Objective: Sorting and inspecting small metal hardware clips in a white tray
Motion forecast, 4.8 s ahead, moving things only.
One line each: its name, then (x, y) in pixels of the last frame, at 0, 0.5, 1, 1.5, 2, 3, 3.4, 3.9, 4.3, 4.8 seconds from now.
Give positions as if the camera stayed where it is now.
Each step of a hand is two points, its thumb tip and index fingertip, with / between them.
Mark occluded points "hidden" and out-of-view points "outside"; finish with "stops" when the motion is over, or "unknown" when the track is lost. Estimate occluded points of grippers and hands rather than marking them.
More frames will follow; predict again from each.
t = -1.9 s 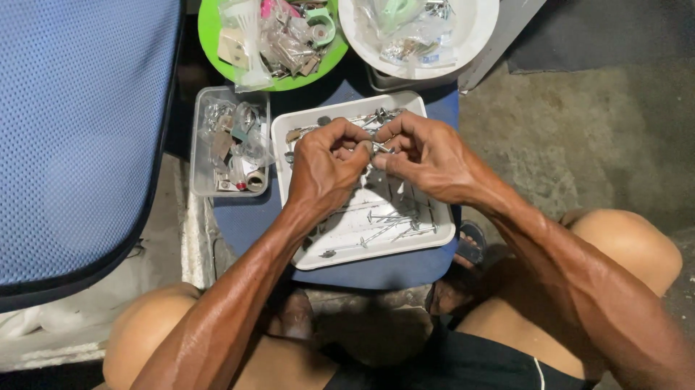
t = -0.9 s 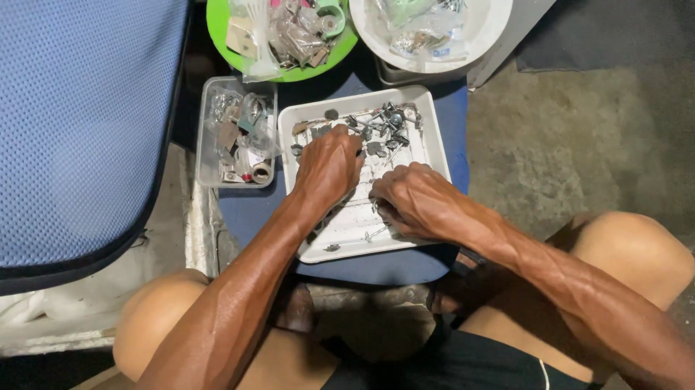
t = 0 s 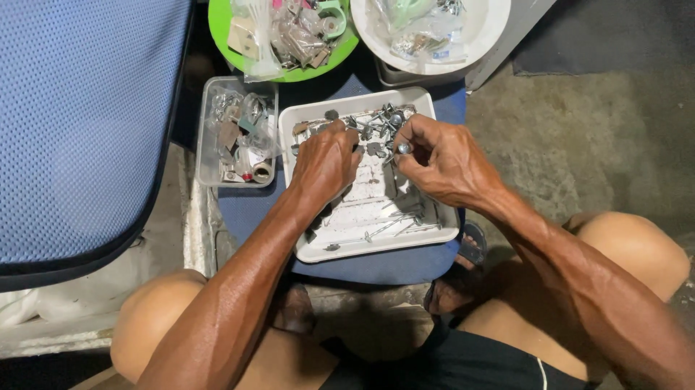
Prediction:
silver roofing nail: (401, 149) (401, 139) (388, 152) (382, 144) hidden hidden hidden hidden hidden hidden
left hand: (351, 155)/(354, 150) (361, 153)/(365, 147) (367, 160)/(370, 152) (370, 153)/(378, 145) (344, 177)/(345, 176) (349, 179)/(343, 171) (368, 152)/(373, 144) (367, 142)/(374, 134) (378, 149)/(387, 141) (335, 138)/(341, 137)
right hand: (404, 158)/(402, 153) (403, 148)/(398, 143) (393, 151)/(379, 149) (387, 147)/(377, 134) (404, 200)/(403, 197) (409, 161)/(402, 153) (412, 157)/(408, 150) (407, 154)/(398, 147) (401, 157)/(396, 138) (416, 155)/(414, 145)

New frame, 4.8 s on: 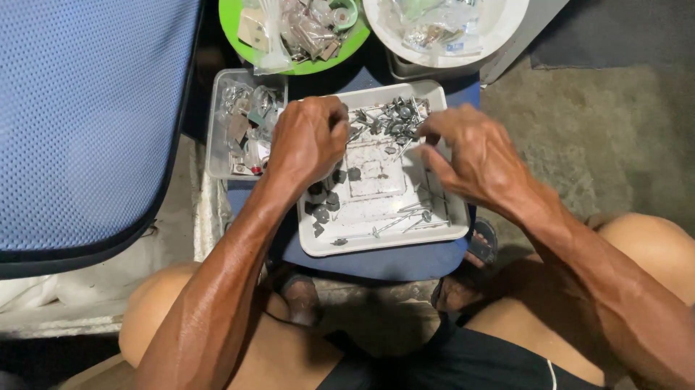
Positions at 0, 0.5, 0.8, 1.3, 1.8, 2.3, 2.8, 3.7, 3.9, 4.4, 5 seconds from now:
silver roofing nail: hidden hidden (413, 161) (406, 150) (411, 136) (402, 141) hidden hidden hidden hidden hidden
silver roofing nail: hidden hidden hidden hidden hidden hidden hidden (395, 175) (395, 174) (393, 177) (390, 159)
left hand: (345, 131)/(351, 131) (348, 139)/(352, 134) (349, 134)/(347, 135) (351, 137)/(350, 142) (366, 126)/(371, 128) (391, 137)/(399, 136) (350, 181)/(351, 175) (356, 167)/(351, 157) (350, 165)/(352, 163) (345, 166)/(345, 166) (377, 150)/(382, 150)
right hand: (427, 150)/(425, 140) (423, 183)/(415, 172) (420, 165)/(409, 155) (417, 153)/(404, 139) (414, 143)/(406, 125) (405, 152)/(399, 124) (436, 206)/(428, 201) (407, 178)/(407, 171) (410, 178)/(408, 171) (406, 178)/(404, 175) (396, 170)/(404, 164)

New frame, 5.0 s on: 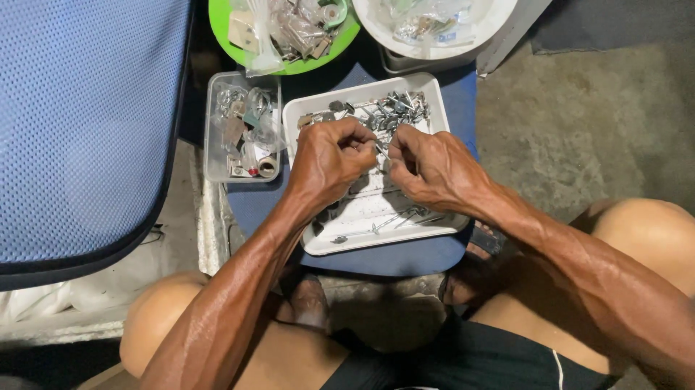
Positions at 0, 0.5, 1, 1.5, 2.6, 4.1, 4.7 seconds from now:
silver roofing nail: (384, 155) (387, 152) (379, 136) hidden hidden hidden hidden
silver roofing nail: hidden hidden hidden hidden hidden (394, 193) (389, 161)
left hand: (370, 147)/(375, 146) (377, 146)/(386, 144) (367, 129)/(377, 123) (333, 180)/(330, 188) (369, 155)/(378, 154) (324, 168)/(321, 162) (334, 141)/(337, 145)
right hand: (390, 166)/(398, 159) (395, 163)/(401, 163) (384, 147)/(380, 123) (429, 185)/(424, 184) (403, 180)/(398, 174) (411, 194)/(413, 184) (406, 174)/(401, 166)

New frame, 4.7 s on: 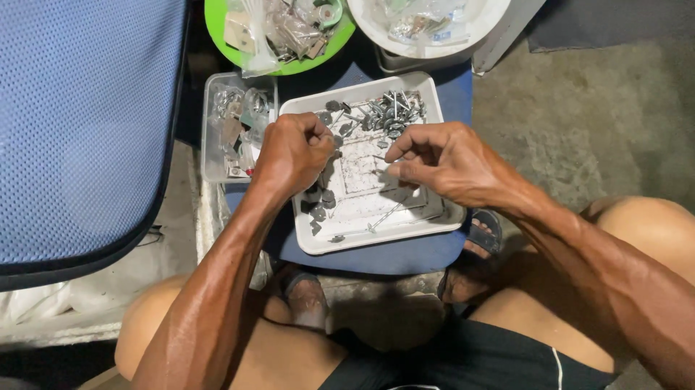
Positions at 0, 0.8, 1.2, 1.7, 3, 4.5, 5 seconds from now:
left hand: (328, 141)/(331, 145) (356, 156)/(356, 153) (371, 162)/(371, 163) (324, 182)/(327, 188) (363, 164)/(368, 152) (306, 129)/(328, 122) (337, 169)/(341, 169)
right hand: (399, 173)/(394, 165) (385, 176)/(380, 165) (386, 166)/(381, 149) (425, 177)/(417, 169) (392, 171)/(399, 170) (398, 142)/(386, 114) (392, 187)/(382, 180)

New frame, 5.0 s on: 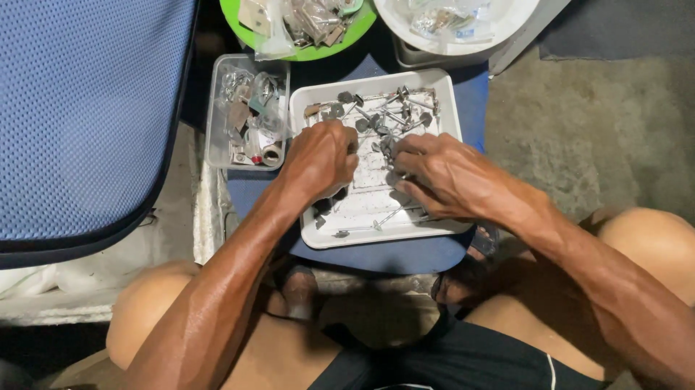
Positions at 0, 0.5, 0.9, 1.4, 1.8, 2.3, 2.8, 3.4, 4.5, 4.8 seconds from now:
roofing nail with washer: hidden hidden hidden hidden (392, 124) (401, 134) (399, 127) (401, 131) (400, 152) (439, 148)
left hand: (347, 162)/(351, 163) (346, 141)/(339, 141) (357, 148)/(364, 139) (353, 145)/(357, 136) (368, 132)/(384, 127) (379, 136)/(388, 142) (377, 131)/(384, 128) (381, 130)/(388, 133) (399, 158)/(385, 155) (361, 181)/(353, 177)
right hand: (406, 184)/(396, 176) (410, 174)/(397, 150) (439, 122)/(427, 122) (386, 138)/(382, 128) (397, 129)/(394, 129) (414, 137)/(407, 123) (413, 127)/(404, 109) (415, 132)/(407, 118) (406, 150)/(408, 144) (456, 145)/(454, 152)

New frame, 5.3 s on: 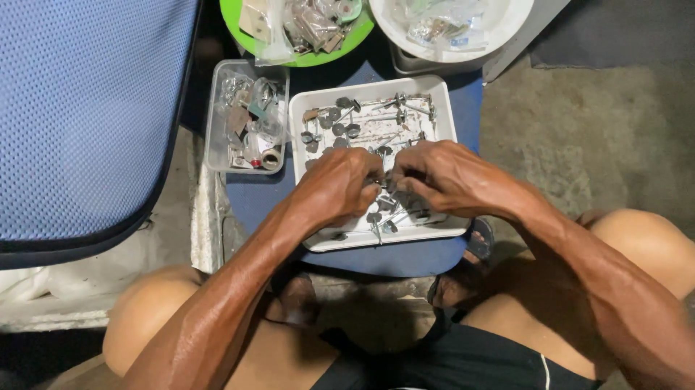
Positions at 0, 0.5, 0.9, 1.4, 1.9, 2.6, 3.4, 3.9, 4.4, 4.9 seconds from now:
roofing nail with washer: hidden hidden (406, 144) (408, 127) (408, 131) hidden hidden hidden hidden hidden
roofing nail with washer: hidden hidden hidden hidden hidden hidden (406, 137) (401, 153) (407, 136) hidden
left hand: (368, 189)/(376, 190) (375, 203)/(375, 189) (399, 156)/(398, 148) (390, 136)/(396, 137) (396, 132)/(404, 133) (367, 165)/(362, 158) (396, 159)/(398, 155) (380, 156)/(389, 156) (388, 144)/(394, 140) (389, 166)/(391, 162)
right hand: (403, 184)/(407, 188) (425, 150)/(428, 153) (413, 132)/(410, 119) (424, 121)/(419, 112) (419, 128)/(416, 127) (420, 166)/(414, 161) (422, 125)/(430, 135) (410, 157)/(406, 145) (408, 150)/(406, 136) (431, 150)/(427, 127)

